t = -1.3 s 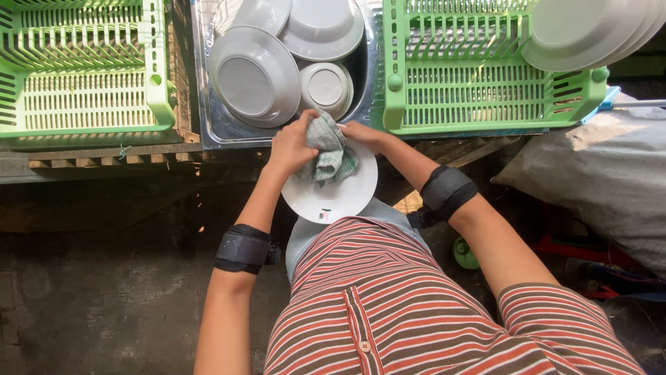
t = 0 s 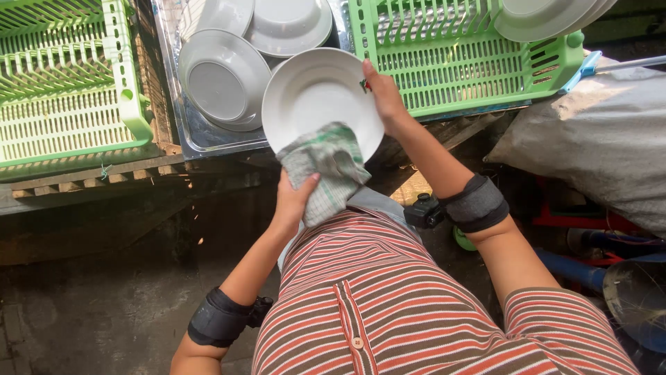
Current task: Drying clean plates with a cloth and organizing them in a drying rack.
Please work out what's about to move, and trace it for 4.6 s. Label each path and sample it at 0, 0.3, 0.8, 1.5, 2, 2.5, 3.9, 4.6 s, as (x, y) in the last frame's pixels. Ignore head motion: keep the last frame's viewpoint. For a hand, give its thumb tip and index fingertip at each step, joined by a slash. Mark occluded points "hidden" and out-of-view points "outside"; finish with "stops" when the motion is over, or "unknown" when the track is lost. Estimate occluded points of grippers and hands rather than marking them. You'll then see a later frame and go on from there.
white deep plate with flower print: (323, 109) (328, 147) (330, 162) (290, 142) (293, 136) (304, 119) (305, 137) (329, 155)
grey-green checked dish cloth: (326, 170) (284, 145) (306, 136) (311, 134) (329, 154) (280, 125) (241, 178) (313, 125)
left hand: (316, 176)/(302, 156) (277, 152)/(245, 128) (293, 132)/(299, 98) (307, 140)/(298, 102) (318, 164)/(321, 119) (273, 126)/(255, 107) (249, 165)/(238, 158) (328, 134)/(307, 100)
right hand: (368, 62)/(348, 81) (353, 90)/(341, 110) (347, 102)/(340, 124) (325, 84)/(309, 103) (325, 76)/(321, 98) (318, 107)/(318, 94) (339, 102)/(328, 100) (334, 103)/(315, 113)

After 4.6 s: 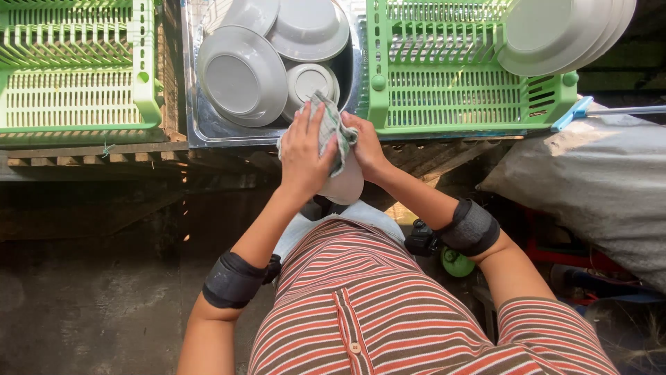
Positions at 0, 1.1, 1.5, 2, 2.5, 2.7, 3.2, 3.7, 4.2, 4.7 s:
white deep plate with flower print: (335, 161) (333, 153) (330, 163) (319, 115) (307, 133) (316, 152) (321, 150) (327, 125) (332, 163) (334, 143)
grey-green checked dish cloth: (324, 130) (295, 139) (313, 137) (301, 163) (303, 143) (307, 148) (318, 157) (296, 157) (310, 150) (317, 157)
left hand: (336, 140)/(320, 105) (291, 118)/(297, 118) (326, 142)/(311, 108) (281, 140)/(303, 136) (338, 164)/(323, 117) (327, 139)/(312, 102) (345, 165)/(336, 124) (317, 185)/(322, 167) (314, 144)/(312, 110) (332, 180)/(324, 145)
right hand: (346, 112)/(326, 119) (341, 120)/(333, 134) (330, 119)/(320, 131) (342, 83)/(331, 106) (329, 96)/(316, 114) (330, 109)/(316, 120) (344, 106)/(326, 116) (370, 83)/(349, 89) (351, 106)/(332, 114) (365, 97)/(345, 106)

